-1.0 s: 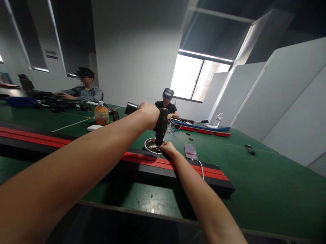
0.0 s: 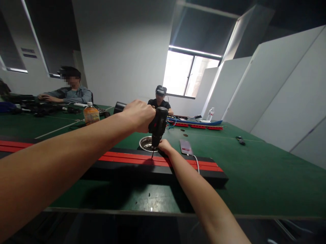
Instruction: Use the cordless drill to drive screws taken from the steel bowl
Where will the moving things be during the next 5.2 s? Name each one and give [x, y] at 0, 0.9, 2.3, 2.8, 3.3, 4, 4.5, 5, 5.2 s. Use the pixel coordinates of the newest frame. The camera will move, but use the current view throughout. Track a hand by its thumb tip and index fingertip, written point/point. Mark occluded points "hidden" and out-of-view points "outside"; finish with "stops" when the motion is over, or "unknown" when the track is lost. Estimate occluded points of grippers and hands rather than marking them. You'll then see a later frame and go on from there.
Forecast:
black cordless drill: [158, 121] [154, 120] [122, 123] [119, 139] [119, 141] stops
left hand: [154, 125]/[154, 118] [155, 127]/[147, 119] [130, 135]/[126, 135] [127, 141]/[127, 146] [128, 144]/[126, 150] stops

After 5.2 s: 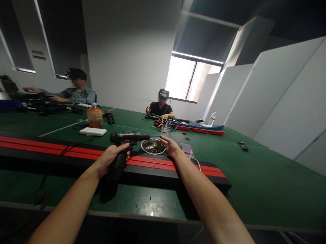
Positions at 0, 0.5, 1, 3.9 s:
black cordless drill: [123, 143] [123, 143] [123, 143] [151, 124]
left hand: [130, 145]/[129, 152] [131, 146]/[129, 151] [130, 146]/[129, 152] [146, 127]/[145, 124]

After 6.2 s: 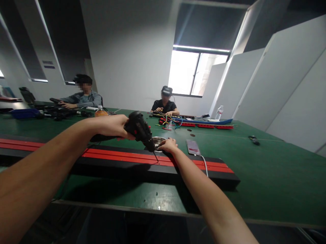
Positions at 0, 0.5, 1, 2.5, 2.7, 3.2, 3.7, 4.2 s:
black cordless drill: [137, 127] [129, 139] [126, 142] stops
left hand: [133, 135]/[132, 131] [137, 142]/[134, 148] [134, 145]/[133, 150] stops
right hand: [157, 149]/[160, 146] [157, 149]/[159, 148] [161, 142]/[161, 143] [164, 134]/[163, 135] stops

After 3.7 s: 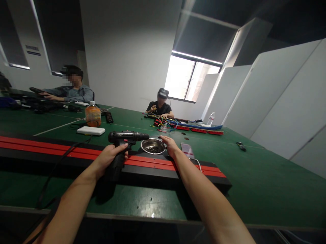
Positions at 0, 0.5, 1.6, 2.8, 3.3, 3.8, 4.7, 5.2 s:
black cordless drill: [121, 142] [121, 142] [131, 131] [158, 128] [146, 129] [114, 133] [119, 143] [120, 143]
left hand: [129, 146]/[128, 151] [129, 146]/[128, 151] [123, 137]/[122, 135] [156, 132]/[153, 123] [138, 142]/[138, 130] [120, 141]/[113, 144] [128, 146]/[125, 151] [128, 147]/[126, 152]
right hand: [160, 136]/[159, 138] [159, 136]/[159, 138] [159, 138]/[160, 139] [155, 146]/[159, 148] [150, 152]/[153, 149] [152, 149]/[154, 149] [156, 139]/[156, 142] [156, 140]/[156, 142]

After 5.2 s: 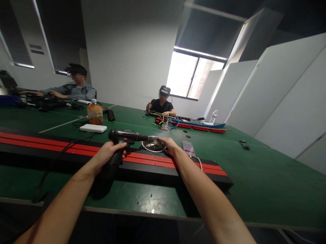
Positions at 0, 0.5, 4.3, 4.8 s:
black cordless drill: [121, 140] [121, 140] [158, 124] [149, 126]
left hand: [129, 144]/[127, 149] [129, 144]/[126, 149] [150, 125]/[148, 120] [139, 137]/[139, 131]

